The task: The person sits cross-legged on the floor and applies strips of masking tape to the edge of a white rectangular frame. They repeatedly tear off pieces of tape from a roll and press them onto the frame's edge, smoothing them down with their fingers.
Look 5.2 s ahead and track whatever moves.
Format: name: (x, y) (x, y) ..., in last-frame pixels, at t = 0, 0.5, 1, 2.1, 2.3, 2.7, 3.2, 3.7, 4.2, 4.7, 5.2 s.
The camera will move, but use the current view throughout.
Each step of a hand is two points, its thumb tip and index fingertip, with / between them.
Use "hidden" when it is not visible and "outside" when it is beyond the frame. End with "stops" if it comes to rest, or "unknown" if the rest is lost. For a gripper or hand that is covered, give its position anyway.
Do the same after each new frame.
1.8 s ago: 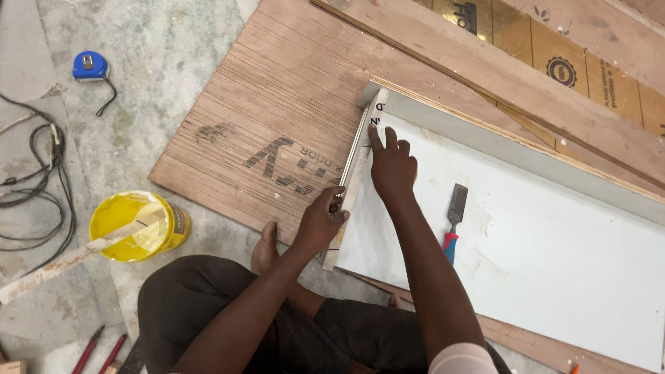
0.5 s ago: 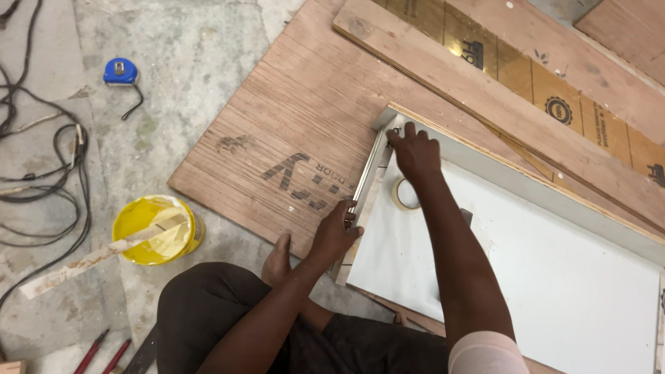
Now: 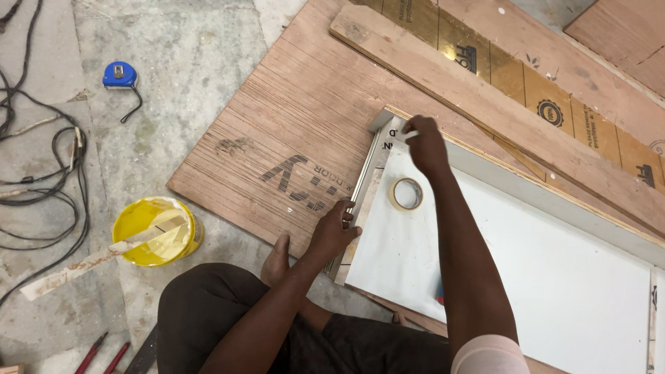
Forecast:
roll of masking tape: (405, 194) (405, 194) (405, 194) (405, 194) (405, 194) (405, 194) (402, 184) (404, 177) (404, 178) (404, 177) (426, 149)
left hand: (360, 230)/(351, 204) (360, 227)/(350, 201) (358, 218)/(350, 201) (330, 198)/(329, 212) (334, 190)/(327, 180) (327, 155)/(319, 170) (387, 126)/(388, 108) (396, 115)/(398, 110) (386, 105)/(395, 101) (393, 111)/(391, 113) (400, 129)/(387, 140)
right hand: (409, 139)/(407, 130) (427, 137)/(422, 118) (413, 152)/(391, 127) (426, 216)/(411, 235) (397, 234)/(418, 207) (359, 240)/(365, 246) (389, 196)/(401, 181) (389, 187)/(392, 182) (389, 188)/(393, 180) (386, 188)/(391, 183) (421, 173)/(423, 161)

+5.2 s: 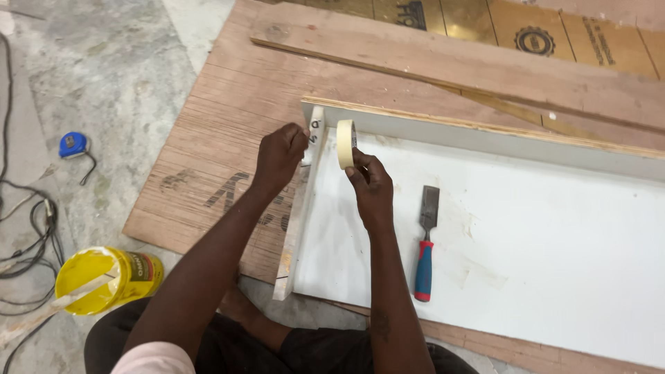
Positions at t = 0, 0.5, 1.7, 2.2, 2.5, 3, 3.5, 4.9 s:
roll of masking tape: (346, 144) (304, 160) (269, 183) (246, 198) (254, 202) (276, 211) (334, 175) (343, 130)
left hand: (309, 133)/(301, 147) (248, 149)/(253, 168) (207, 199)/(224, 203) (246, 204)/(228, 188) (240, 200)/(232, 192) (261, 191)/(249, 193) (300, 150)/(289, 155) (310, 114)/(305, 117)
right hand: (349, 170)/(351, 157) (318, 191)/(319, 176) (286, 215)/(285, 200) (278, 218)/(275, 210) (288, 220)/(282, 210) (294, 218)/(294, 206) (327, 173)/(329, 158) (340, 131)/(339, 124)

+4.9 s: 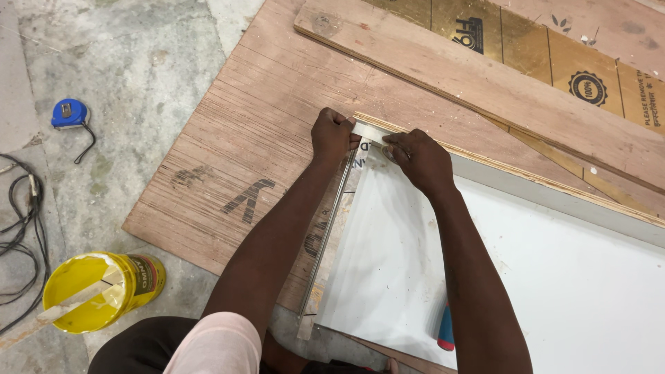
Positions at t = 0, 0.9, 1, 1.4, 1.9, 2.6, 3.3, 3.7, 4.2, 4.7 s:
roll of masking tape: (396, 152) (394, 151) (393, 152) (393, 151) (390, 151) (384, 155) (380, 154) (381, 155) (386, 153) (382, 166)
left hand: (352, 119)/(345, 120) (352, 119)/(346, 122) (352, 119)/(346, 121) (351, 119)/(345, 123) (352, 121)/(346, 127) (361, 131)/(357, 135) (356, 129)/(347, 138) (372, 132)/(350, 129) (370, 132)/(349, 124) (368, 131)/(345, 122)
right hand: (390, 151)/(388, 141) (387, 149)/(388, 138) (387, 149)/(387, 139) (385, 148)/(386, 139) (384, 146)/(383, 138) (376, 150)/(375, 137) (374, 149)/(373, 137) (374, 151)/(371, 148) (392, 148)/(387, 144) (377, 143)/(374, 147)

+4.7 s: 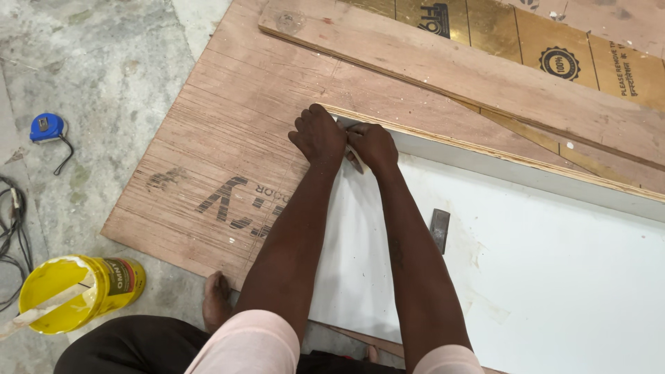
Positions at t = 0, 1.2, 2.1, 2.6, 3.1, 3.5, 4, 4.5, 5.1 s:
roll of masking tape: (354, 157) (372, 199) (372, 198) (366, 197) (353, 198) (352, 207) (367, 203) (374, 231) (400, 202)
left hand: (339, 125)/(316, 117) (330, 130)/(318, 119) (336, 118)/(328, 131) (324, 125)/(328, 130) (341, 165)/(335, 153) (356, 182)/(352, 176) (367, 175)/(362, 173) (389, 208)/(378, 200) (393, 171)/(384, 170)
right hand: (347, 135)/(345, 139) (387, 181)/(388, 176) (369, 190)/(385, 176) (365, 186)/(373, 172) (363, 182)/(358, 172) (366, 180)/(357, 178) (386, 192)/(417, 160) (398, 205)/(401, 203) (376, 195)/(431, 164)

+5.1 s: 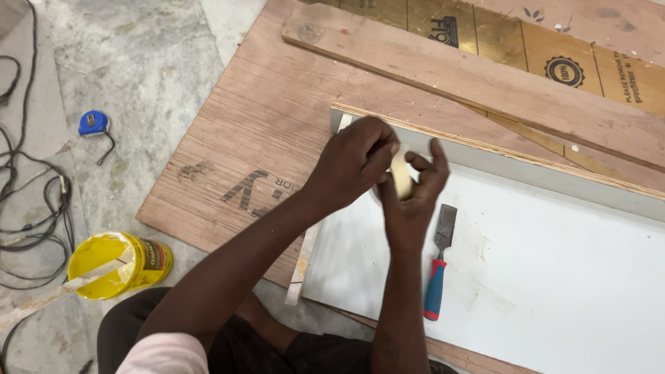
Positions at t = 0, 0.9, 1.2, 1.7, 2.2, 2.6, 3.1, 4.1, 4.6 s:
roll of masking tape: (400, 177) (361, 181) (361, 180) (367, 151) (364, 149) (369, 156) (371, 159) stops
left hand: (393, 147)/(386, 147) (327, 153)/(323, 152) (326, 161)/(318, 148) (331, 138)/(326, 137) (327, 134)/(325, 136) (326, 133)/(324, 135) (326, 133)/(325, 136) (329, 137)/(327, 138) (339, 144)/(339, 146)
right hand: (379, 172)/(428, 145) (350, 176)/(352, 169) (350, 174)/(355, 169) (354, 142)/(358, 143) (355, 141)/(358, 142) (355, 141)/(357, 143) (356, 141)/(360, 144) (353, 143)/(359, 147) (349, 144)/(357, 151)

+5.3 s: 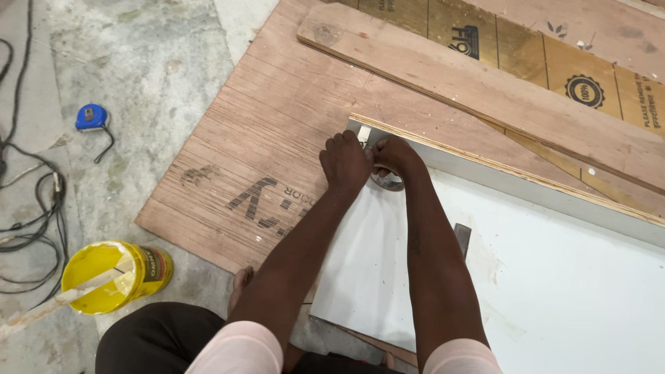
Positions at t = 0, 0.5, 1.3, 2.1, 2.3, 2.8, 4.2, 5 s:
roll of masking tape: (388, 177) (384, 174) (405, 180) (409, 299) (406, 297) (400, 293) (405, 292) (399, 294)
left hand: (367, 153)/(350, 145) (360, 148)/(351, 137) (361, 147)/(354, 139) (361, 159)/(351, 146) (363, 164)/(349, 151) (355, 168)/(346, 161) (358, 141)/(368, 134) (338, 158)/(353, 147)
right hand: (369, 158)/(374, 162) (370, 156)/(371, 159) (423, 162)/(417, 161) (408, 283)/(413, 272) (404, 281)/(407, 270) (396, 278)/(402, 268) stops

